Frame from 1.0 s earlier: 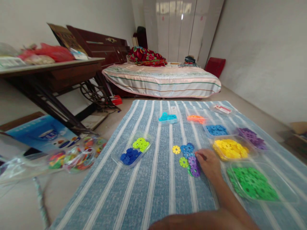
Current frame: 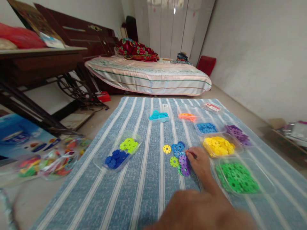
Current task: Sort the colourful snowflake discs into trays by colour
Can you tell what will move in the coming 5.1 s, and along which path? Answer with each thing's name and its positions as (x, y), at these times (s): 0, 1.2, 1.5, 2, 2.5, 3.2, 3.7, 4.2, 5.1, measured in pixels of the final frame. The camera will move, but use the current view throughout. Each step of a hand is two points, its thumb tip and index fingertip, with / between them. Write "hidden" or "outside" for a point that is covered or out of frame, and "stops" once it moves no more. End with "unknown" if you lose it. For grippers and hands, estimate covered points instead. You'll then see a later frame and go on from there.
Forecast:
lime green snowflake disc: (174, 162) (174, 162) (171, 165) (235, 180) (253, 181) (236, 181) (235, 169) (216, 170) (181, 172)
right hand: (188, 153)/(187, 154) (178, 162)/(178, 155) (177, 163)/(176, 164) (221, 173)/(222, 170) (243, 173)/(246, 172) (224, 174)/(224, 169) (226, 165)/(225, 164) (235, 162)/(236, 168) (187, 167)/(186, 175)

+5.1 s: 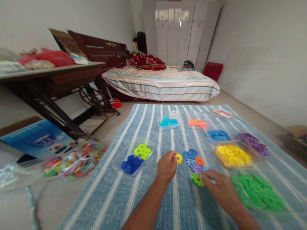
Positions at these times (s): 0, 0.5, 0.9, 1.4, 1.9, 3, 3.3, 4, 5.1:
lime green snowflake disc: (198, 180) (153, 152) hidden hidden hidden hidden hidden hidden hidden
yellow snowflake disc: (178, 158) (179, 158) (180, 158) (180, 157) (188, 154) hidden hidden hidden hidden
right hand: (202, 175)/(201, 183) (154, 146)/(156, 152) (160, 140)/(162, 143) (186, 155)/(184, 153) (192, 152)/(191, 155) (195, 175)/(195, 168) (196, 174)/(195, 167) (201, 172)/(201, 174) (200, 170)/(202, 173)

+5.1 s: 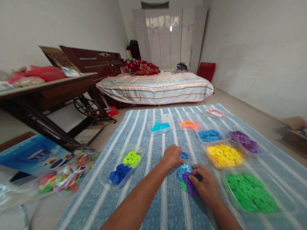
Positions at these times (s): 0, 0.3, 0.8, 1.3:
left hand: (184, 161)/(181, 155) (182, 162)/(180, 155) (172, 158)/(173, 156) (174, 162)/(176, 159)

